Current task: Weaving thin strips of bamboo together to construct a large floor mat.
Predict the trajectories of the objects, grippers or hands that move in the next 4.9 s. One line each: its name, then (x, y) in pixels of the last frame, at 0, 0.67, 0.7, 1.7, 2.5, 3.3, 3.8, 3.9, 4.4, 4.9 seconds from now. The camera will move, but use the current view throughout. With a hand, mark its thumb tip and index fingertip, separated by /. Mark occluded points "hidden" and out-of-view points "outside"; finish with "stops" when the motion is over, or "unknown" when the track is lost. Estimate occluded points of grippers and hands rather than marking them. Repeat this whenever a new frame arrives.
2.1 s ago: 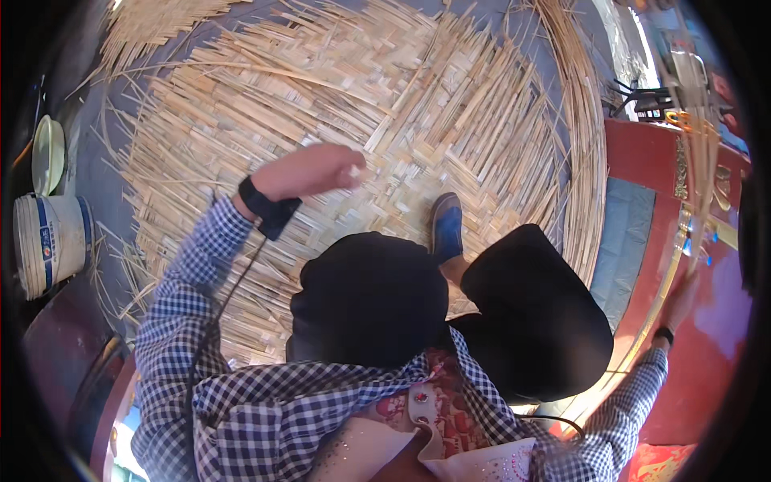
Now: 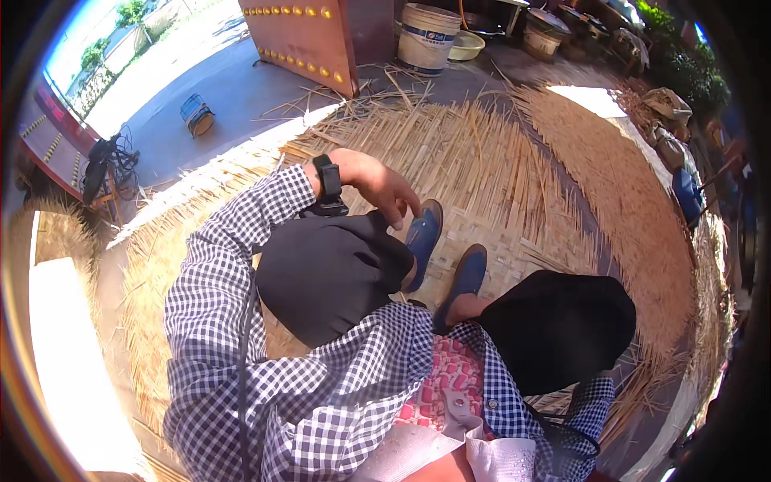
short flat bamboo piece: hidden hidden hidden (317, 126) (308, 122) (238, 256) (267, 283) (276, 280) hidden hidden
left hand: (399, 229)/(415, 218) (362, 22)/(368, 18) (358, 30)/(363, 26) (439, 208)/(438, 204) (344, 131)/(333, 126) (267, 269)/(251, 259) (299, 290)/(286, 281) (310, 287)/(297, 275) (317, 314)/(304, 289) (276, 369)/(258, 376)
right hand: (605, 293)/(597, 284) (530, 422)/(517, 409) (518, 428)/(502, 418) (473, 260)/(469, 263) (464, 275)/(463, 277) (469, 277)/(466, 278) (473, 279)/(462, 270) (473, 280)/(461, 271) (468, 276)/(462, 271) (466, 274)/(465, 271)

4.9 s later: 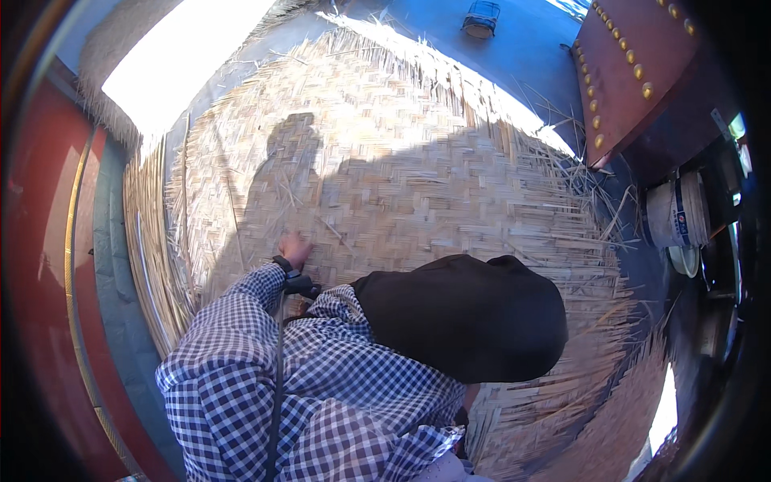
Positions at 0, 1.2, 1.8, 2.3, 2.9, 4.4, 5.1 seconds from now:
thin bamboo offcut: hidden (289, 61) (289, 61) (289, 61) (289, 61) (281, 60) (401, 60)
left hand: (313, 246)/(299, 233) (308, 176)/(304, 167) (261, 151)/(247, 146) (266, 158)/(252, 152) (264, 158)/(248, 150) (267, 162)/(250, 154) (265, 154)/(251, 145)
right hand: (464, 369)/(468, 366) (487, 361)/(492, 361) (541, 195)/(540, 186) (384, 7)/(386, 3) (352, 62)/(361, 63) (307, 76)/(304, 69) (456, 99)/(456, 92)

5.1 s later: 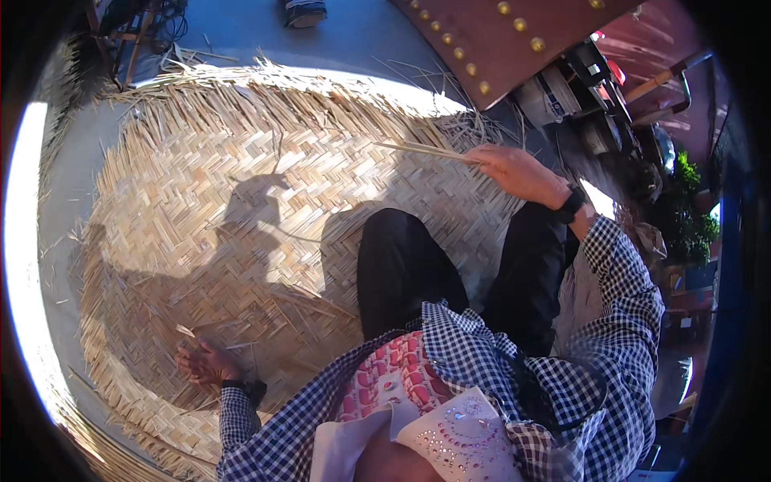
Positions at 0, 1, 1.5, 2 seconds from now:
thin bamboo offcut: (428, 151) hidden hidden (668, 313)

